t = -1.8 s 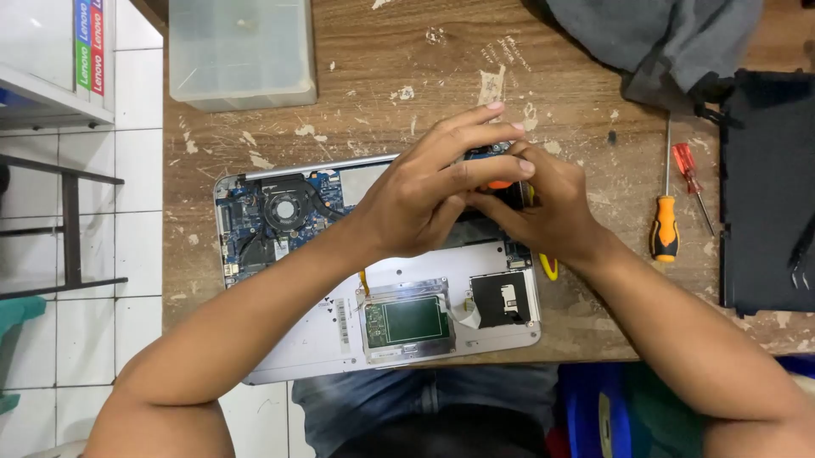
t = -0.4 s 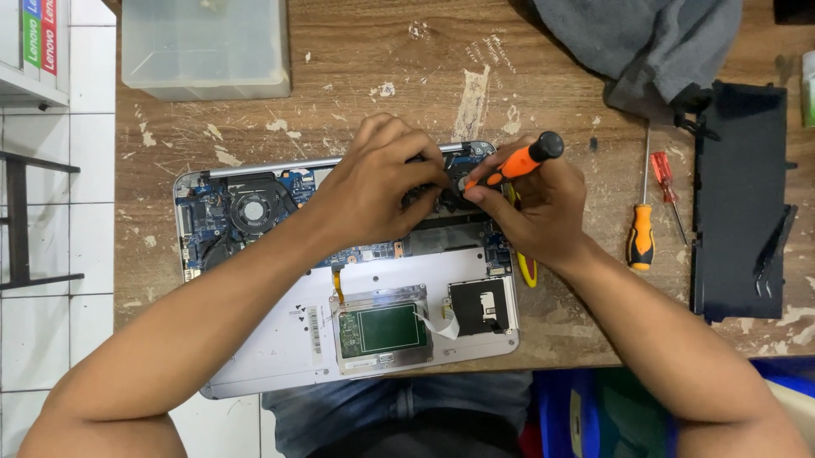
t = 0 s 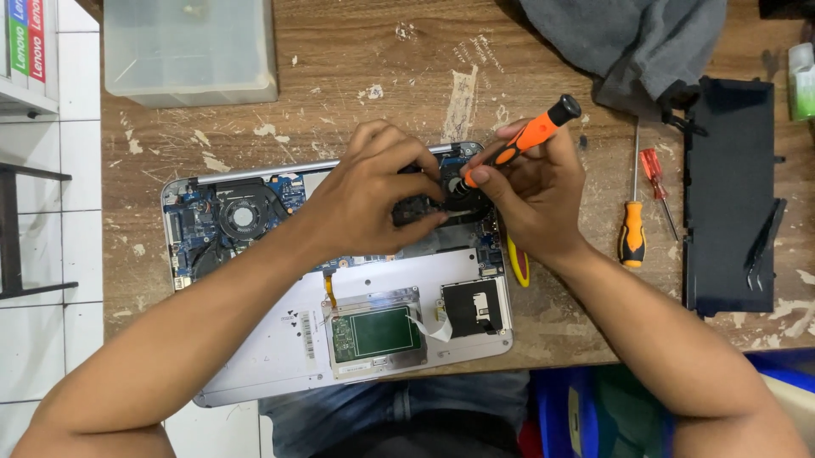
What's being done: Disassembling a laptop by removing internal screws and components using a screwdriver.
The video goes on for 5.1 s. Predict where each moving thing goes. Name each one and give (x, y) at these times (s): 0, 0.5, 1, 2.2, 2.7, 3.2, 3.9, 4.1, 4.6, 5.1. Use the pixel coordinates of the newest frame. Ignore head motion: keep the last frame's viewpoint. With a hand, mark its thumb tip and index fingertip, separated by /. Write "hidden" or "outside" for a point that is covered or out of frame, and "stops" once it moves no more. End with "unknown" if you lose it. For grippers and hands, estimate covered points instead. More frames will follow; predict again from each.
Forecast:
orange and black precision screwdriver: (520, 142) (518, 148) (516, 156) (492, 168) (487, 175) (481, 179) (471, 193) (468, 193) (466, 189) (468, 186)
left hand: (446, 224)/(437, 204) (445, 209)/(440, 201) (443, 215)/(444, 196) (423, 203)/(430, 198) (423, 205)/(431, 199) (433, 208)/(430, 198) (432, 211)/(438, 194) (431, 211)/(434, 199) (435, 210)/(436, 197) (424, 204)/(423, 201)
right hand: (475, 172)/(501, 140) (472, 176)/(499, 142) (467, 183)/(493, 154) (456, 198)/(521, 143) (453, 202)/(513, 155) (451, 207)/(509, 162) (464, 209)/(496, 178) (463, 207)/(487, 187) (458, 207)/(484, 179) (448, 208)/(481, 173)

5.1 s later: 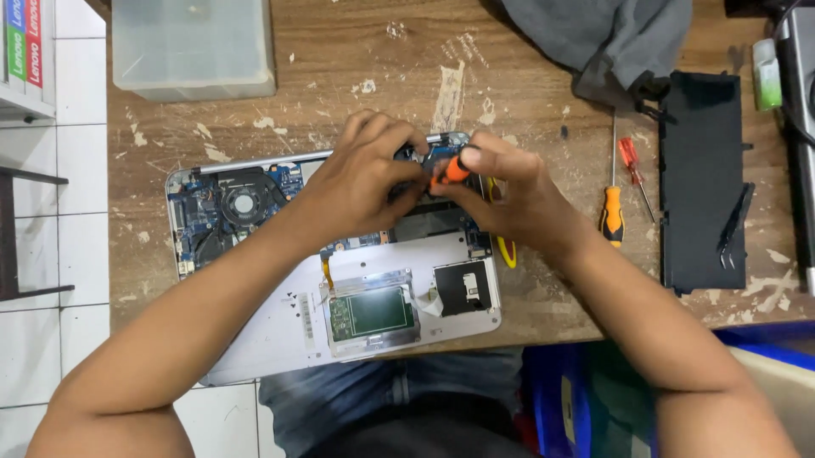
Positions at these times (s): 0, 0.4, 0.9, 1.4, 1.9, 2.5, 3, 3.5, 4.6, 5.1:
orange and black precision screwdriver: (455, 170) (446, 175) (477, 168) (496, 154) (503, 151) (511, 143) (523, 137) (513, 145) stops
left hand: (416, 192)/(414, 189) (419, 195)/(416, 189) (424, 198)/(415, 188) (425, 195)/(416, 185) (435, 196)/(433, 189) (449, 212)/(462, 191) (444, 216)/(458, 192) (444, 211)/(455, 194) (456, 226)/(469, 190) (440, 210)/(465, 192)
right hand: (438, 193)/(465, 156) (433, 196)/(455, 167) (452, 187)/(490, 147) (466, 178)/(520, 131) (474, 167)/(532, 114) (483, 156)/(527, 122) (492, 146)/(539, 113) (485, 156)/(527, 122) (479, 162)/(526, 128) (484, 154)/(523, 123)

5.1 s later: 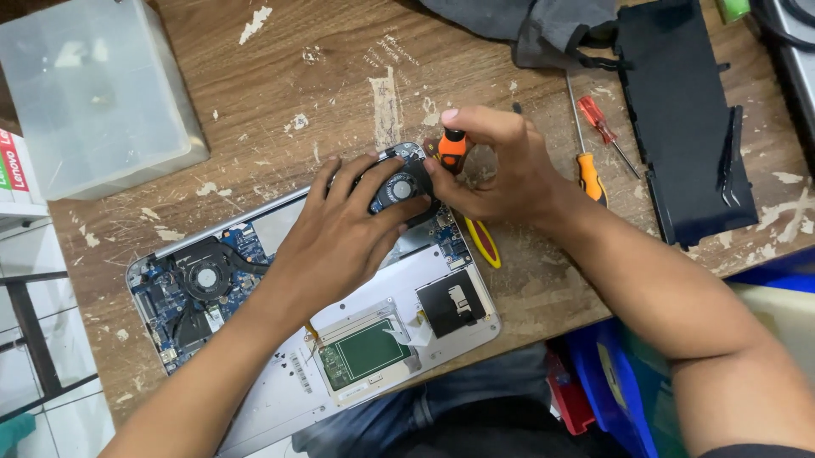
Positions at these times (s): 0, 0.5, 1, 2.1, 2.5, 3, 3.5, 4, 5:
orange and black precision screwdriver: (451, 149) (450, 154) (446, 161) (442, 172) (443, 169) (446, 162) stops
left hand: (401, 229)/(423, 203) (402, 230)/(424, 204) (403, 229)/(423, 203) (413, 233)/(414, 200) (418, 239)/(422, 201) stops
right hand: (430, 159)/(455, 121) (427, 166)/(450, 134) (423, 176)/(430, 148) (430, 182)/(443, 166) (431, 177)/(443, 159) (434, 172)/(436, 150) (437, 170)/(448, 150) (436, 171)/(448, 153) (434, 170)/(439, 144)

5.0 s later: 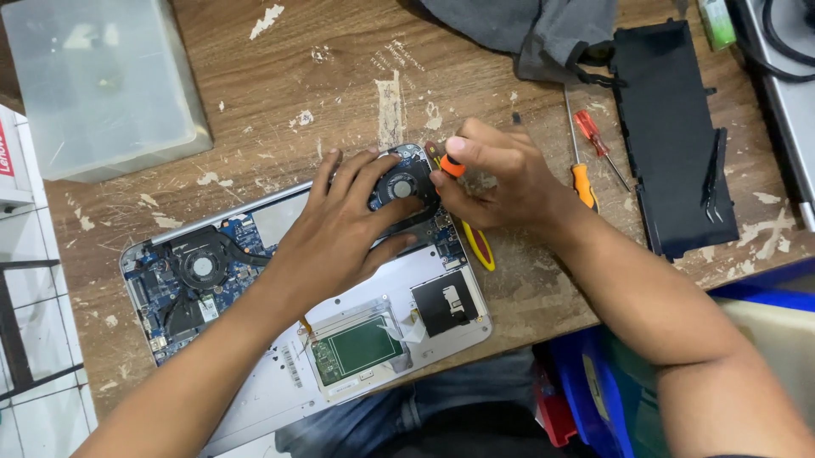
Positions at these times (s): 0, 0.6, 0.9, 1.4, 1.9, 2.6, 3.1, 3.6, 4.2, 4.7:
orange and black precision screwdriver: (452, 164) (471, 155) (461, 166) (458, 179) (455, 188) (458, 171) (453, 174) (451, 184) (439, 183) (411, 172)
opened silver laptop with exposed motherboard: (309, 296) (309, 296) (309, 296) (309, 296) (309, 296) (309, 296) (309, 296) (309, 296) (311, 292) (309, 269)
left hand: (415, 240)/(419, 206) (413, 234)/(411, 199) (415, 235)/(417, 191) (419, 247)/(418, 180) (419, 256)/(419, 184) (411, 250)/(412, 200) (404, 245)/(394, 227) (361, 276)/(359, 186) (354, 274)/(364, 198) (346, 247)/(351, 183)
right hand: (434, 172)/(442, 146) (455, 160)/(490, 137) (443, 170)/(469, 144) (438, 186)/(459, 159) (435, 192)/(457, 170) (444, 170)/(472, 134) (441, 178)/(468, 138) (440, 188)/(468, 152) (439, 191)/(462, 129) (421, 169)/(418, 121)

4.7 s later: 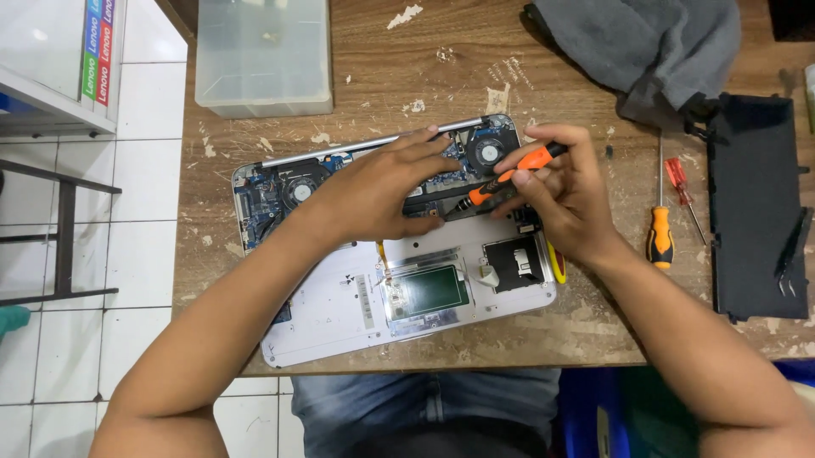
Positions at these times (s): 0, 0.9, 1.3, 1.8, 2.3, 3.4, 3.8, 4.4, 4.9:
orange and black precision screwdriver: (512, 174) (503, 184) (503, 184) (509, 182) (502, 194) (473, 175) (472, 173) (493, 201) (552, 174)
opened silver laptop with exposed motherboard: (399, 238) (392, 238) (413, 224) (428, 211) (431, 204) stops
left hand: (434, 228)/(453, 171) (386, 239)/(416, 168) (409, 223)/(440, 162) (422, 206)/(464, 174) (482, 219)/(476, 196) (437, 189)/(435, 188) (440, 188)/(438, 186) (452, 203)/(454, 197) (466, 311)/(482, 200)
right hand: (523, 174)/(533, 130) (508, 186)/(520, 152) (505, 189)/(520, 146) (510, 187)/(520, 151) (503, 199)/(520, 180) (519, 240)/(497, 156) (495, 228)/(492, 154) (489, 214)/(495, 188) (547, 180)/(572, 151)

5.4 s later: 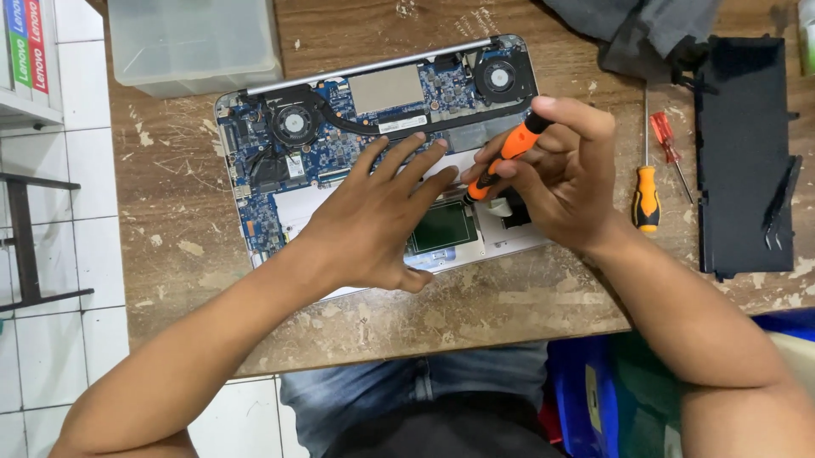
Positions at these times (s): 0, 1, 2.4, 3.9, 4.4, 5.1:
orange and black precision screwdriver: (507, 154) (529, 137) (575, 97) (555, 106) stops
opened silver laptop with exposed motherboard: (390, 169) (442, 175) (466, 112) stops
left hand: (428, 288)/(453, 175) (458, 294)/(498, 190) (493, 228)/(518, 167) (511, 227)/(516, 165) stops
right hand: (508, 164)/(537, 113) (533, 139)/(567, 81) (534, 122)/(609, 61) (525, 145)/(568, 77) (538, 132)/(574, 71) (540, 135)/(550, 71)

